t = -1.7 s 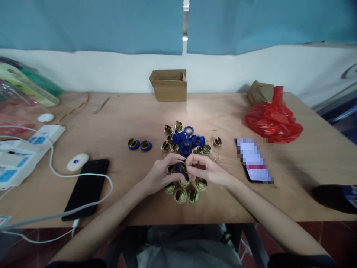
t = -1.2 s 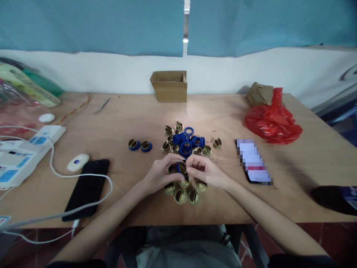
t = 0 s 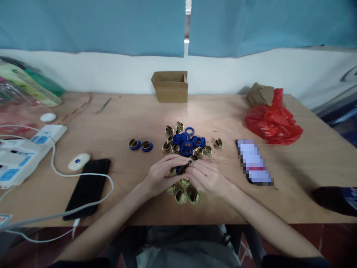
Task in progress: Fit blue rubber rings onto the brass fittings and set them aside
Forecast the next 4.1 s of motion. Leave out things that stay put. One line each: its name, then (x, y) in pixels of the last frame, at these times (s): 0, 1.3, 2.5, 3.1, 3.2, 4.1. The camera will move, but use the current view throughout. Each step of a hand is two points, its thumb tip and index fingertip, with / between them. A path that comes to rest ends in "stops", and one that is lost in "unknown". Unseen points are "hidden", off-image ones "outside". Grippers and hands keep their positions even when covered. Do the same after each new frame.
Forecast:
brass fitting with blue ring: (180, 170) (179, 168) (152, 136) (153, 141) stops
left hand: (187, 177)/(189, 163) (183, 170)/(186, 160) (159, 139)/(153, 130) (161, 141)/(157, 133) (165, 145)/(164, 141) (177, 157)/(177, 157)
right hand: (186, 175)/(185, 178) (182, 177)/(182, 173) (195, 150)/(198, 154) (193, 159)/(193, 156) (192, 163)/(192, 157) (193, 157)/(193, 148)

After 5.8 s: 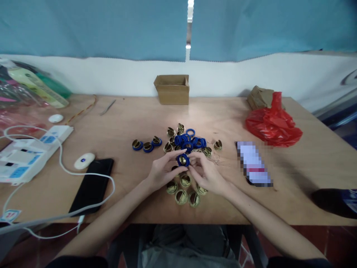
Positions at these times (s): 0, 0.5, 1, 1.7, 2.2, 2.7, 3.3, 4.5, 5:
brass fitting: (184, 160) (184, 160) (186, 157) (189, 156) (188, 158) (185, 163) (188, 163) (187, 167) (186, 166)
left hand: (186, 169)/(184, 150) (185, 169)/(185, 151) (183, 162)/(186, 150) (181, 160)/(184, 154) (181, 159)/(186, 154) (183, 163)/(184, 155) (185, 166)/(186, 155) (184, 165)/(189, 158) (184, 163)/(189, 158)
right hand: (190, 167)/(186, 157) (189, 165)/(192, 157) (192, 161)/(195, 155) (193, 162)/(195, 154) (190, 164)/(191, 155) (189, 162)/(188, 154) (193, 161)/(184, 157) (193, 162)/(188, 157) (193, 162)/(190, 157)

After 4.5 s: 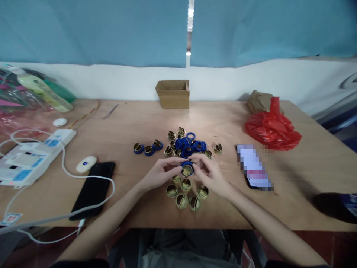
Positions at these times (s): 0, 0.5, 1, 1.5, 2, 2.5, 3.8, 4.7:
brass fitting: (187, 170) (187, 169) (189, 164) (188, 164) (187, 167) (187, 165) (158, 154) (146, 167)
blue rubber ring: (187, 166) (187, 166) (189, 164) (188, 164) (187, 166) (187, 162) (160, 154) (147, 169)
left hand: (184, 168)/(189, 161) (184, 166)/(189, 161) (186, 170)/(189, 157) (184, 170)/(187, 158) (184, 168)/(189, 161) (183, 165)/(186, 161) (162, 158)/(162, 150) (198, 159)/(198, 151)
right hand: (194, 165)/(189, 160) (193, 166)/(190, 160) (195, 164)/(192, 158) (193, 168)/(190, 158) (193, 167)/(188, 160) (194, 163)/(190, 160) (205, 153)/(201, 152) (201, 155)/(199, 158)

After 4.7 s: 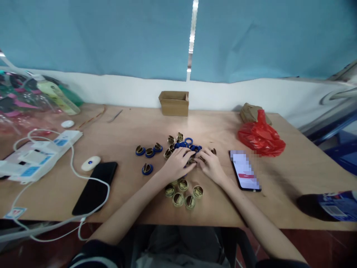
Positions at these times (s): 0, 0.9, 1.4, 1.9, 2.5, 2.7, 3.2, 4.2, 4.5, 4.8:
brass fitting: (191, 159) (173, 142) (187, 159) (185, 154) (191, 156) stops
left hand: (195, 161)/(195, 154) (181, 141)/(181, 142) (193, 168)/(192, 154) (194, 163)/(192, 152) (191, 165)/(196, 151) (191, 163)/(196, 151) (189, 160)/(194, 149) (189, 158)/(195, 150) stops
right hand: (197, 157)/(196, 160) (193, 160)/(187, 154) (202, 153)/(197, 145) (194, 164)/(187, 157) (193, 164)/(190, 157) (193, 164)/(191, 156) (192, 165)/(191, 155) (192, 163)/(193, 157) (195, 162)/(192, 154) (199, 158)/(195, 145)

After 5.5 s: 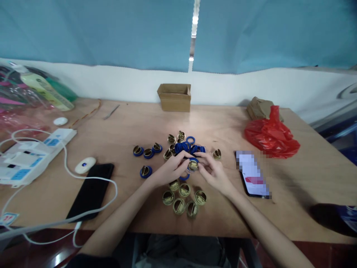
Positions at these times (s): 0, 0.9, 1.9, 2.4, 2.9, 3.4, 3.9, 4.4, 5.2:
brass fitting: (193, 165) (195, 160) (193, 155) (188, 158) stops
blue rubber ring: (193, 163) (195, 161) (194, 156) (188, 160) stops
left hand: (190, 160)/(194, 160) (195, 166)/(197, 152) (190, 156)/(195, 150) (195, 166)/(192, 149) stops
right hand: (198, 165)/(193, 155) (201, 157)/(197, 159) (201, 161)/(195, 158) (208, 156)/(204, 154) (217, 154)/(218, 157) (213, 165)/(214, 162) (212, 165)/(216, 164) (212, 167)/(218, 168) (214, 156)/(212, 158)

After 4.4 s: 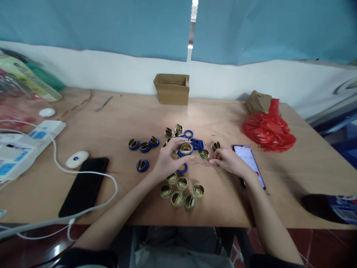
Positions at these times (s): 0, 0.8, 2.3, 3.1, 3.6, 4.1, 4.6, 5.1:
brass fitting: (186, 148) (187, 149) (194, 159) (191, 161) (191, 161) (194, 163) (196, 161) (195, 158)
blue rubber ring: (186, 150) (187, 150) (192, 159) (193, 161) (193, 161) (195, 163) (195, 161) (193, 157)
left hand: (192, 156)/(187, 141) (193, 157)/(188, 141) (198, 168)/(197, 151) (197, 167)/(200, 151) (197, 167)/(198, 153) (199, 168)/(200, 153) (195, 163)/(199, 155) (194, 163)/(199, 151)
right hand: (209, 161)/(216, 162) (213, 150)/(211, 152) (198, 156)/(201, 163) (196, 157)/(199, 162) (195, 160)/(202, 164) (198, 157)/(202, 163) (197, 154)/(201, 163) (197, 153)/(200, 157)

